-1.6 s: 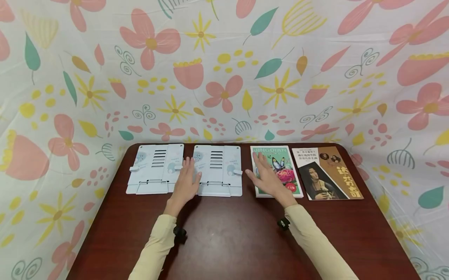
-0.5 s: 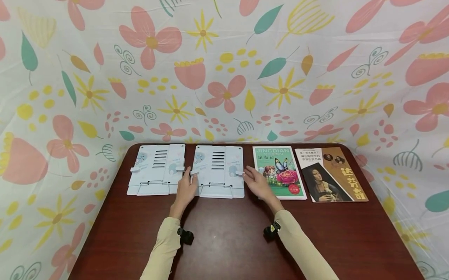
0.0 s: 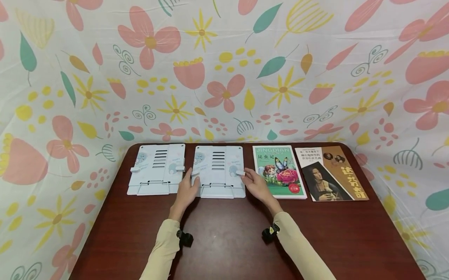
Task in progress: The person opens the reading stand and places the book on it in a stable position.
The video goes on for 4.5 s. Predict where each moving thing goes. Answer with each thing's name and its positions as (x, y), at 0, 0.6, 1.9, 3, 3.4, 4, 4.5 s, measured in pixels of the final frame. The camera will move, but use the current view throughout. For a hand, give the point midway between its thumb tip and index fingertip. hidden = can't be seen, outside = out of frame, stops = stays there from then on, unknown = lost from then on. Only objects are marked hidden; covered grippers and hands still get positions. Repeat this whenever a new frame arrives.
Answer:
pale blue folding reading stand: (219, 171) (221, 177) (224, 190) stops
left hand: (202, 172) (203, 180) (205, 196) (205, 180) stops
right hand: (250, 172) (255, 176) (259, 191) (252, 219) stops

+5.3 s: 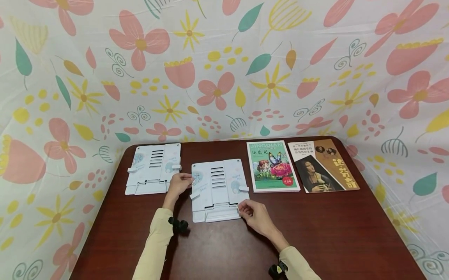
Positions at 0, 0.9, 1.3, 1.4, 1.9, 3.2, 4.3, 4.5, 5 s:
pale blue folding reading stand: (219, 190) (220, 189) (219, 187) (219, 187) (219, 187) (220, 200) (219, 204) (218, 203) (216, 200)
left hand: (200, 178) (200, 176) (196, 169) (195, 166) (193, 163) (190, 186) (189, 194) (186, 190) (187, 176)
right hand: (247, 212) (252, 175) (252, 168) (252, 166) (254, 158) (263, 179) (265, 191) (262, 194) (256, 204)

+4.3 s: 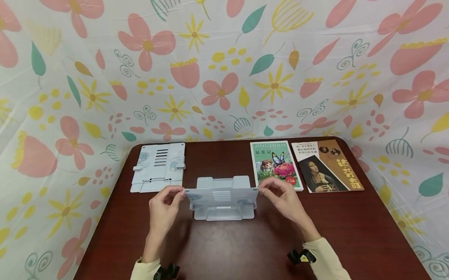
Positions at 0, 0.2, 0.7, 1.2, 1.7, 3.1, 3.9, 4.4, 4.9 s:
pale blue folding reading stand: (222, 201) (221, 200) (219, 197) (217, 197) (214, 196) (215, 196) (218, 196) (223, 195) (226, 194)
left hand: (192, 191) (190, 188) (191, 174) (198, 164) (212, 167) (216, 174) (222, 174) (233, 174) (242, 175)
right hand: (267, 189) (265, 192) (258, 202) (245, 206) (226, 208) (246, 207) (250, 204) stops

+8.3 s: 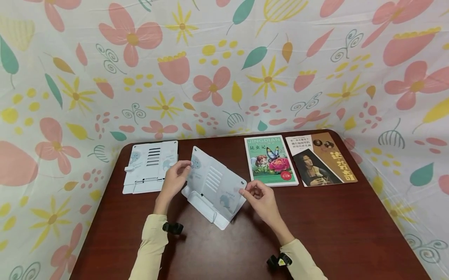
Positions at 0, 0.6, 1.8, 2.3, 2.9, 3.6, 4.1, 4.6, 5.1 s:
pale blue folding reading stand: (213, 188) (208, 181) stops
green book with butterfly cover: (270, 160) (270, 160) (270, 160) (269, 161) (270, 170) (277, 176) (268, 163) (242, 146) (216, 146)
left hand: (198, 165) (190, 171) (240, 189) (257, 189) (258, 191) (265, 199) (247, 188) (215, 169) (200, 169)
right hand: (251, 191) (251, 170) (283, 166) (297, 177) (304, 184) (307, 196) (285, 183) (260, 165) (246, 164)

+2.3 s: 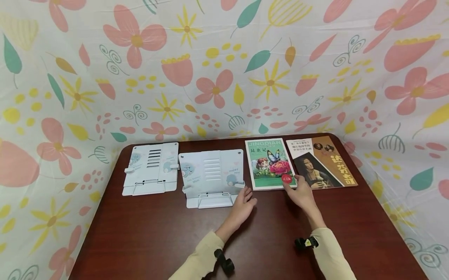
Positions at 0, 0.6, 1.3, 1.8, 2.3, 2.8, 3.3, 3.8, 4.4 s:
green book with butterfly cover: (270, 163) (272, 173) (279, 179) (270, 165) (244, 148) (218, 148) (215, 158) (215, 163) (214, 169)
left hand: (258, 192) (259, 193) (267, 201) (249, 191) (217, 172) (202, 171) (199, 177) (200, 182) (199, 184)
right hand: (298, 180) (305, 186) (309, 199) (286, 186) (261, 167) (248, 166) (244, 174) (244, 178) (245, 181)

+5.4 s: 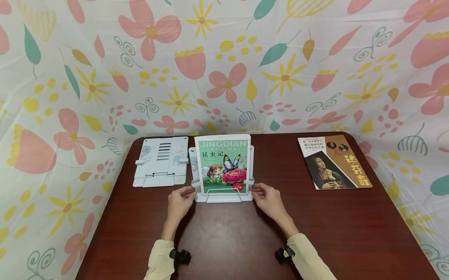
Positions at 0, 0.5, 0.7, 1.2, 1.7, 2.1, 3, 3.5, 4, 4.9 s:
pale blue folding reading stand: (223, 177) (223, 177) (223, 177) (234, 172) (248, 164) (257, 158) (266, 148) stops
green book with butterfly cover: (224, 165) (224, 165) (224, 165) (236, 161) (250, 153) (258, 148) (270, 137) stops
left hand: (203, 190) (203, 188) (203, 188) (214, 185) (227, 176) (236, 172) (250, 163) (250, 165) (243, 187) (144, 184)
right hand: (259, 190) (260, 190) (260, 190) (269, 187) (279, 183) (285, 178) (292, 168) (294, 170) (284, 183) (210, 184)

